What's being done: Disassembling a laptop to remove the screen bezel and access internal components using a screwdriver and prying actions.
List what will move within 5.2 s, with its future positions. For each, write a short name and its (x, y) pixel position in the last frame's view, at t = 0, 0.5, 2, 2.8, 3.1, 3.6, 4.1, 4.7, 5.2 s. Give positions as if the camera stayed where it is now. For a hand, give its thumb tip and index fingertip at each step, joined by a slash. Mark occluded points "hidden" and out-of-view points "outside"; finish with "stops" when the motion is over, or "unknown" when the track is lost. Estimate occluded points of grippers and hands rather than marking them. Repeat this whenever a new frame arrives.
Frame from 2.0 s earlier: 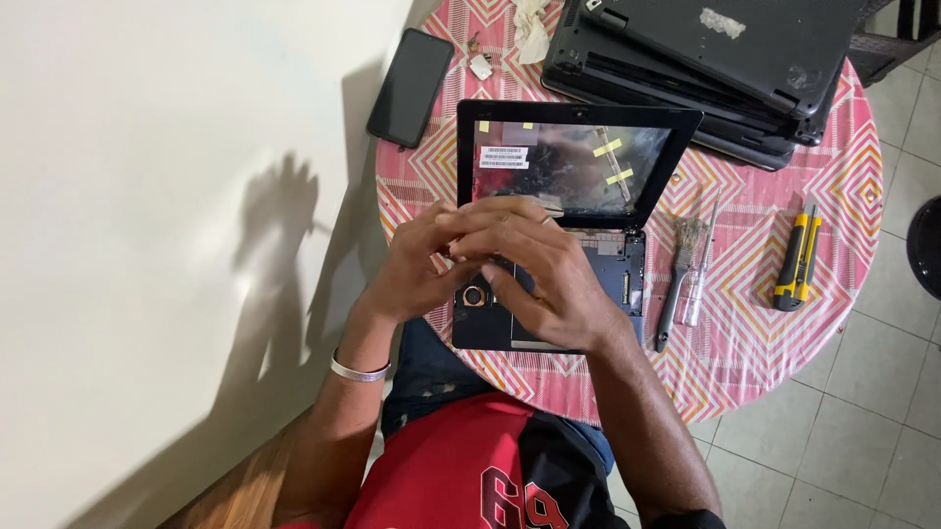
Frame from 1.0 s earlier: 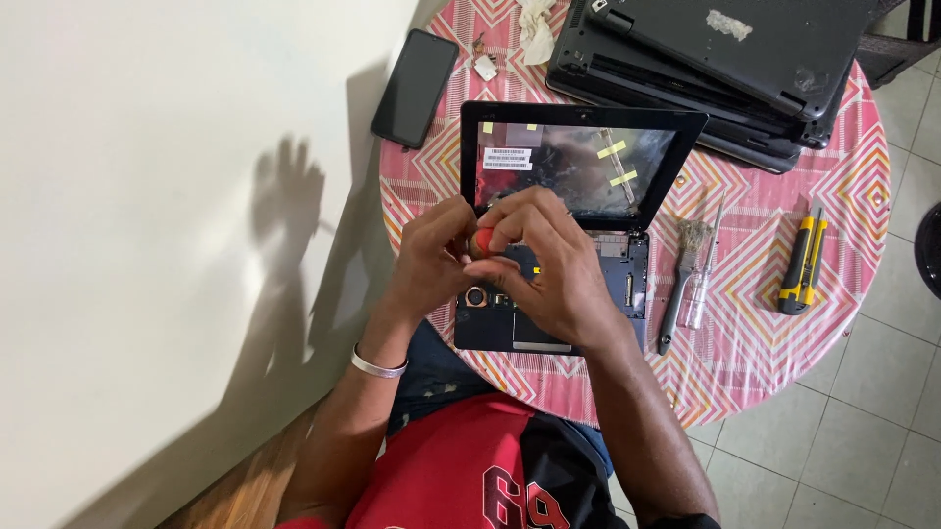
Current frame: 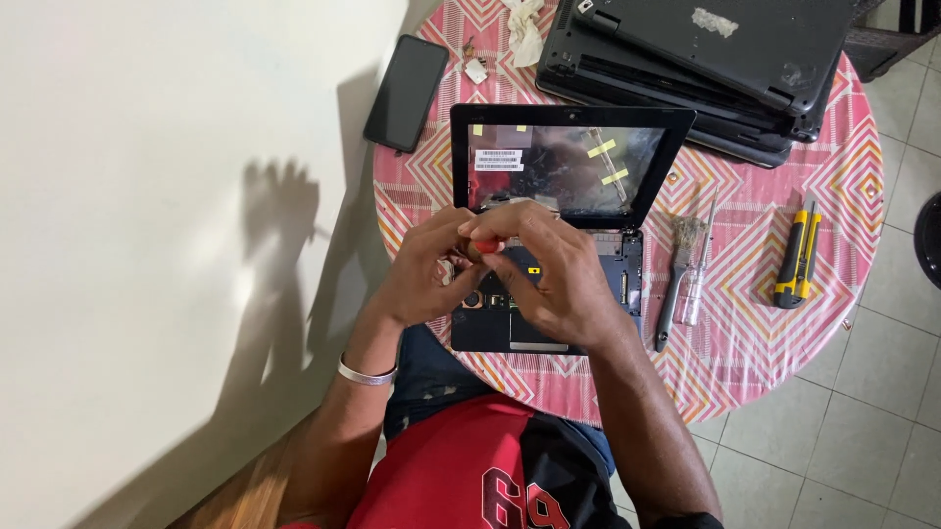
red-handled screwdriver: (479, 248) (484, 253) (469, 258) (603, 297) (611, 310) (609, 315) (615, 313) (601, 302) (600, 295)
left hand: (499, 261)/(491, 256) (492, 253)/(495, 242) (464, 267)/(464, 252) (462, 266)/(459, 267) (462, 269)/(459, 268) (460, 269)/(460, 263) (460, 268)/(458, 262) (459, 281)/(456, 250) (453, 280)/(457, 249)
right hand: (473, 254)/(467, 240) (500, 261)/(455, 243) (498, 263)/(470, 273) (639, 289)/(652, 267) (650, 302)/(649, 281) (649, 296)/(638, 278) (655, 294)/(641, 278) (652, 270)/(671, 259) (640, 266)/(665, 253)

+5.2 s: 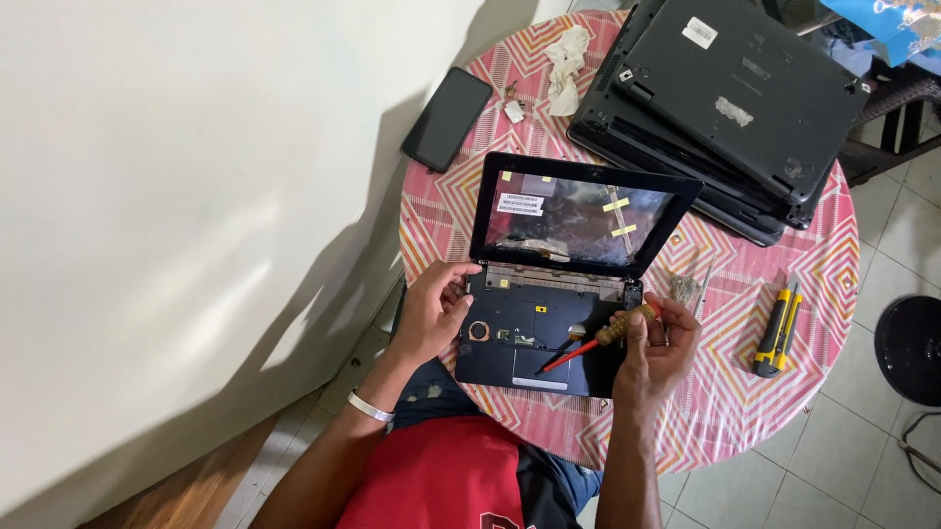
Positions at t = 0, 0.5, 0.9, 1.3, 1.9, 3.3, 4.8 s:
red-handled screwdriver: (604, 335) (547, 281) (515, 273) (504, 287) (511, 291) (520, 296) (510, 287)
left hand: (469, 298)/(479, 269) (470, 298)/(485, 273) (469, 296)/(487, 281) (471, 298)/(492, 286) (518, 302)/(517, 279) (520, 306)/(517, 294) (519, 309)/(506, 286)
right hand: (646, 314)/(669, 307) (559, 286)/(579, 252) (530, 281)/(540, 246) (520, 295)/(506, 263) (520, 290)/(500, 269) (512, 304)/(506, 276) (493, 306)/(507, 259)

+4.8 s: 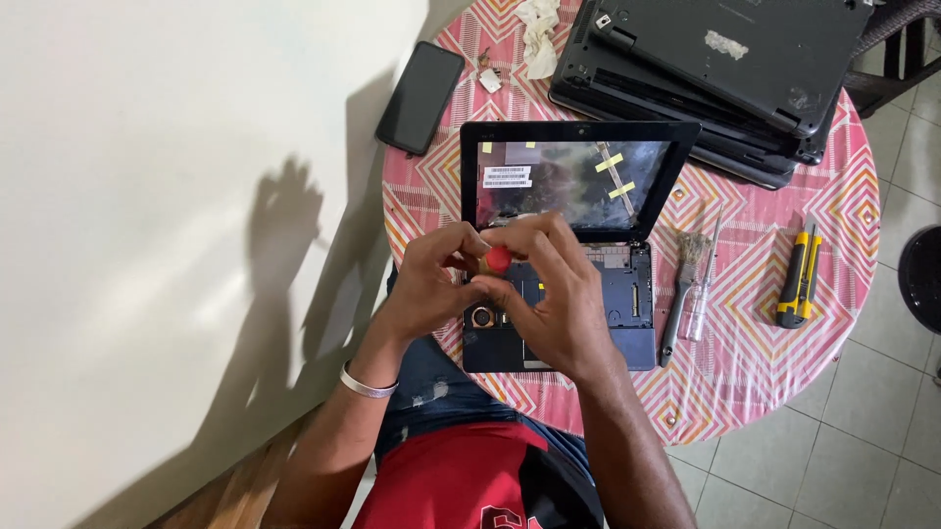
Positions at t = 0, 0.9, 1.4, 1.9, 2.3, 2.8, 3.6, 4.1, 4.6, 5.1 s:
right hand: (474, 282)/(482, 227) (481, 277)/(478, 244) (490, 268)/(483, 238) (497, 266)/(476, 247) (492, 268)/(488, 246) (492, 267)/(506, 254) (508, 267)/(498, 272) (487, 282)/(471, 295) (500, 275)/(483, 276) (499, 281)/(489, 267)

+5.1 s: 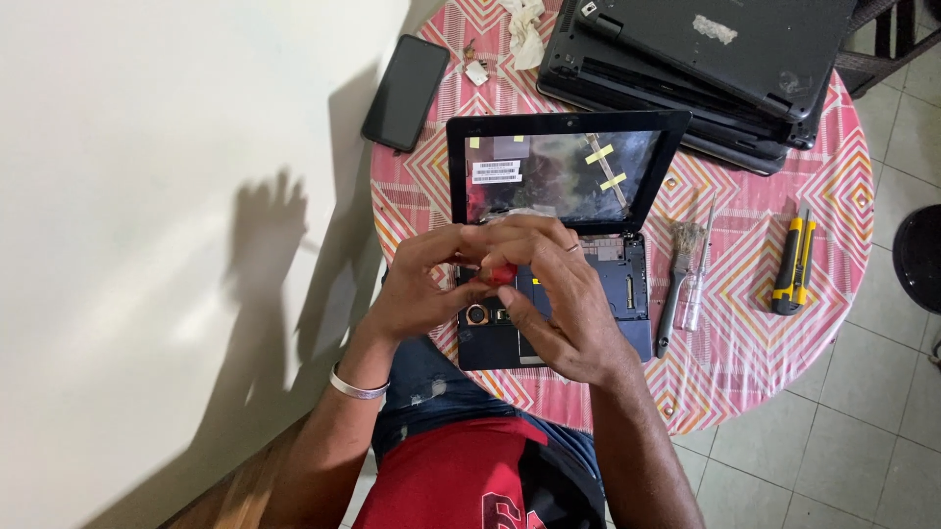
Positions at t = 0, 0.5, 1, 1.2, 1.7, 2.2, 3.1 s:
left hand: (503, 282)/(491, 267) (502, 282)/(480, 264) (499, 279)/(478, 257) (495, 280)/(491, 257) (496, 282)/(495, 268) (504, 277)/(486, 261) (474, 285)/(473, 273)
right hand: (491, 283)/(480, 269) (471, 291)/(476, 256) (473, 273)/(479, 251) (484, 276)/(468, 267) (478, 285)/(463, 272) (471, 274)/(474, 252) (542, 283)/(519, 287)

